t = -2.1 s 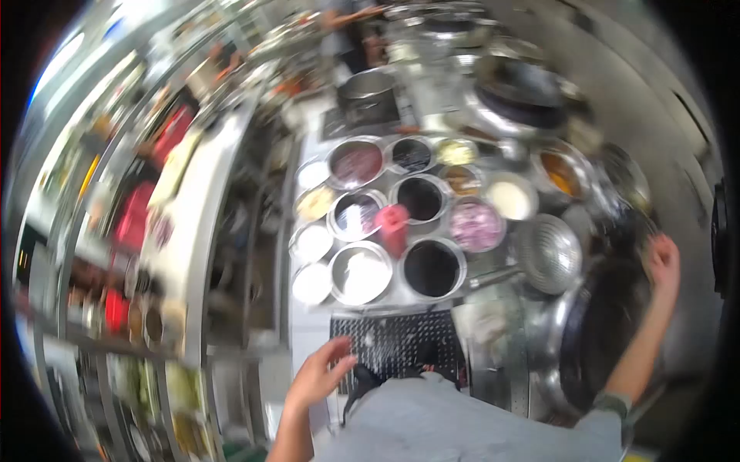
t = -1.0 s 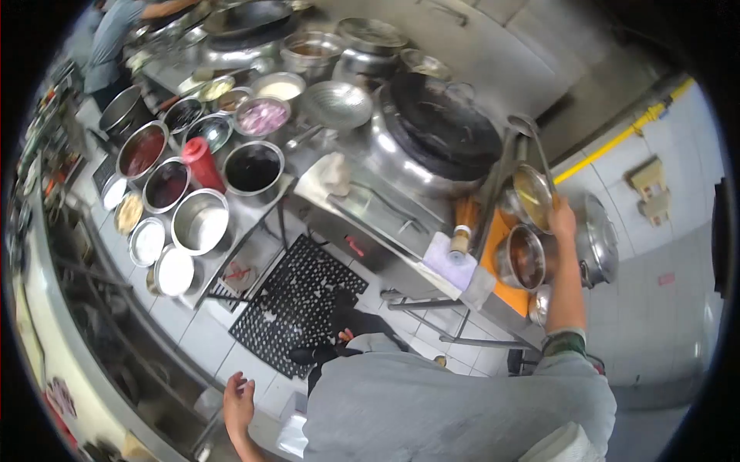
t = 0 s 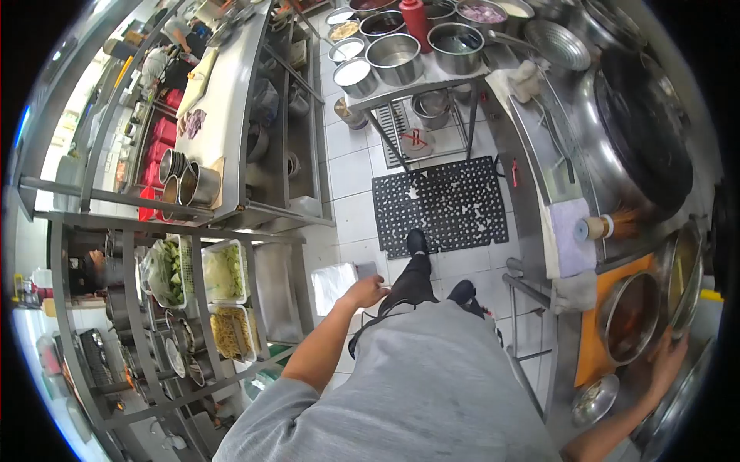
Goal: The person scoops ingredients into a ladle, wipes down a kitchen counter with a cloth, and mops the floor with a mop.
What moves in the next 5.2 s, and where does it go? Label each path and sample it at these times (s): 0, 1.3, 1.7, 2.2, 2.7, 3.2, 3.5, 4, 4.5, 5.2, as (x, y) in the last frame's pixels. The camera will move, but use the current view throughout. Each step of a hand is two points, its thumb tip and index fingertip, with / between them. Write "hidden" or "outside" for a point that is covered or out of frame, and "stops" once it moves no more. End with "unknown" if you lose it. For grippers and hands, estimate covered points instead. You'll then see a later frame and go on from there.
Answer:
purple cloth: (193, 121) (193, 121) (193, 121) (190, 123) (206, 146) (231, 129) (244, 164) (321, 105) (283, 76) (312, 100)
left hand: (388, 292)/(380, 281) (81, 178)/(74, 186) (83, 116)/(78, 119) (90, 126)/(86, 129) (88, 131)/(84, 138) (95, 124)/(90, 130) (93, 128)/(88, 130) (246, 93)/(237, 88) (254, 99)/(245, 89) (251, 102)/(245, 90)
right hand: (671, 336)/(684, 326) (260, 130)/(261, 124) (229, 109)/(228, 109) (189, 115)/(189, 111) (195, 143)/(197, 144) (220, 126)/(219, 126) (239, 153)/(225, 156) (312, 97)/(317, 94) (281, 69)/(281, 67) (296, 84)/(293, 87)

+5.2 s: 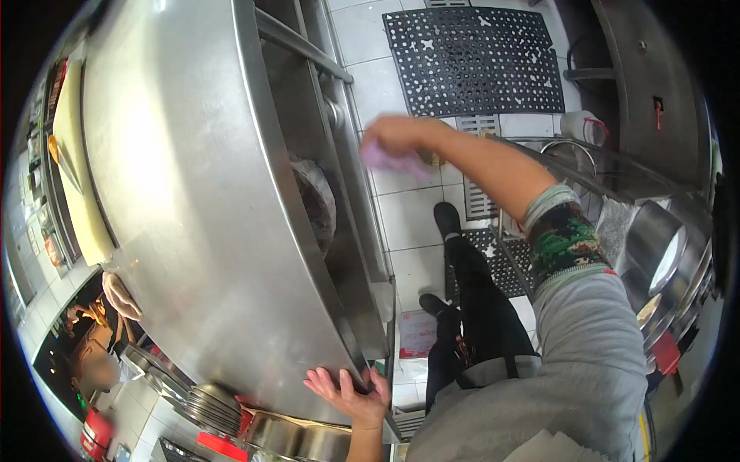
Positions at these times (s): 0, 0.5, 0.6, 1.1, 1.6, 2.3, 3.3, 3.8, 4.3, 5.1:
purple cloth: (391, 157) (343, 222) (359, 270) (456, 276) (215, 356) stops
left hand: (369, 372)/(342, 370) (368, 373)/(342, 370) (368, 373)/(342, 370) (388, 396)/(352, 396) outside outside outside unknown
right hand: (373, 143)/(358, 143) (361, 235)/(356, 219) (370, 288)/(363, 274) (456, 326)/(459, 314) unknown

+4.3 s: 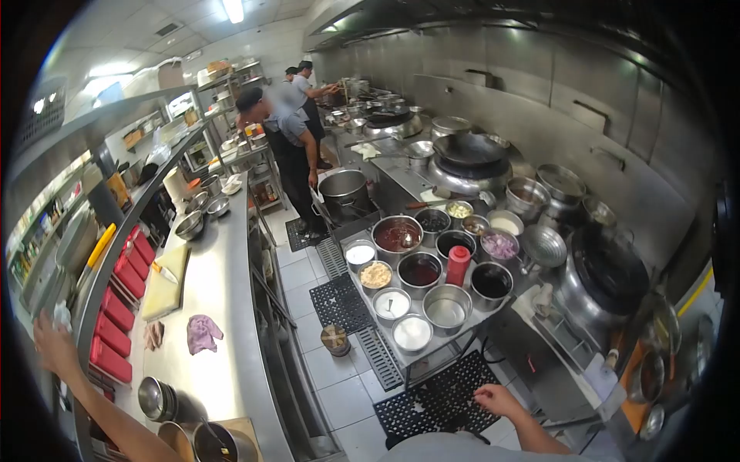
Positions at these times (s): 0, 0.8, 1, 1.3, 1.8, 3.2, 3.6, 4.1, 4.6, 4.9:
white cloth: (61, 316) (57, 332) (57, 332) (57, 332) (57, 332) hidden hidden hidden hidden hidden
left hand: (51, 327)/(42, 315) (379, 442)/(375, 441) (377, 432)/(373, 435) (376, 430)/(374, 433) (358, 437)/(363, 440) (409, 416)/(413, 421) (407, 396)/(412, 401) (416, 381)/(409, 383) (453, 323)/(460, 331) (453, 325)/(459, 331)
right hand: (477, 399)/(476, 397) (507, 413)/(506, 420) (516, 414)/(516, 420) (510, 400)/(511, 406) (481, 414)/(483, 419) (540, 422)/(536, 427) (521, 413)/(519, 415) (506, 448)/(508, 447) (510, 426)/(507, 429) (504, 451)/(499, 453)

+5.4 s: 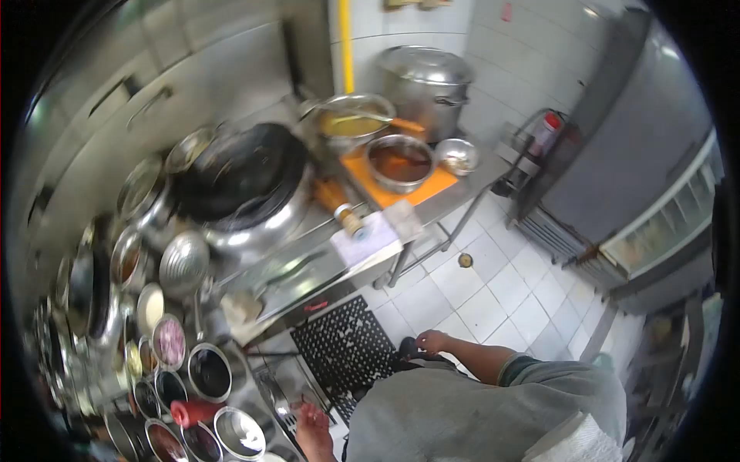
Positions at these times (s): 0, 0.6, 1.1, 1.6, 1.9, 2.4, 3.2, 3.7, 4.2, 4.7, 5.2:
left hand: (294, 410)/(305, 405) (387, 299)/(393, 303) (450, 232)/(457, 241) (550, 203)/(558, 213) (561, 201)/(566, 210) (587, 189)/(587, 195) (601, 191)/(600, 194) (549, 156)/(547, 157) (535, 131)/(532, 131) (546, 49)/(545, 46) (484, 16)/(478, 9)
right hand: (418, 344)/(419, 346) (486, 332)/(482, 338) (483, 348)/(480, 350) (526, 343)/(521, 345) (550, 324)/(544, 326) (567, 309)/(562, 312) (586, 289)/(582, 292) (579, 254)/(576, 256) (539, 191)/(539, 196) (492, 138)/(490, 141) (484, 112)/(485, 117)

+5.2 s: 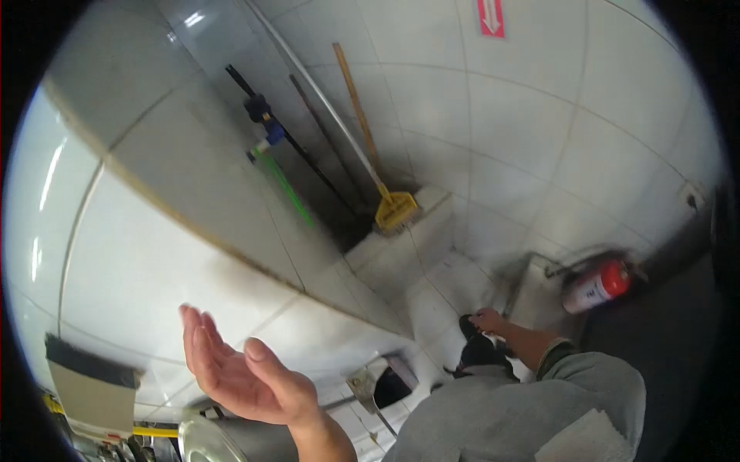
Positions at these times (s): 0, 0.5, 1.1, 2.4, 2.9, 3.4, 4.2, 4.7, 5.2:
string mop with yellow clamp and gray handle: (327, 106) (295, 86) (385, 219) outside outside hidden hidden hidden hidden
left hand: (246, 344)/(192, 325) (273, 238)/(235, 237) (306, 269)/(273, 258) (511, 445)/(508, 447) outside outside unknown
right hand: (470, 319)/(473, 322) (337, 132)/(348, 119) (344, 136)/(339, 127) unknown

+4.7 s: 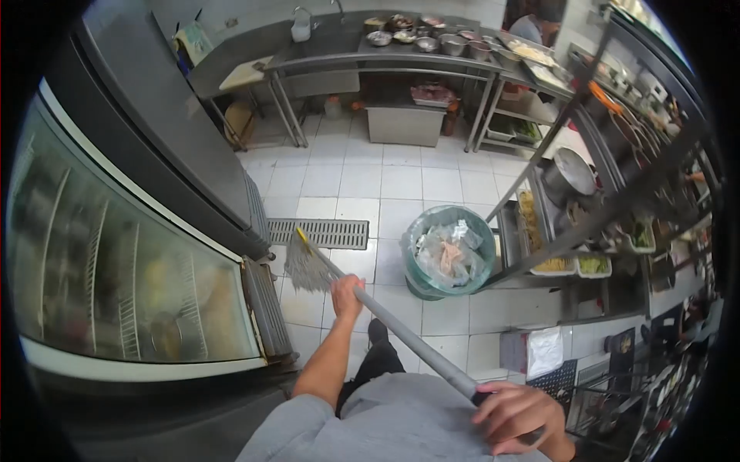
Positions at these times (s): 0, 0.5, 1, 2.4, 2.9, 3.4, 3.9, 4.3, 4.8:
string mop with yellow clamp and gray handle: (372, 306) (346, 167) (312, 92) (276, 72) (269, 90) (360, 69) (304, 71) (236, 103) (302, 70)
left hand: (365, 281)/(359, 287) (372, 188)/(363, 192) (338, 117)/(329, 121) (293, 89)/(289, 92) (272, 117)/(273, 114) (382, 68)/(380, 71) (316, 87)/(317, 86) (241, 128)/(238, 127) (321, 80)/(318, 80)
right hand: (496, 455)/(510, 442) (410, 191)/(427, 200) (345, 51)/(355, 65) (316, 19)/(319, 22) (299, 58)/(301, 60) outside (367, 5)/(366, 10) (267, 66)/(268, 68) (363, 7)/(363, 12)

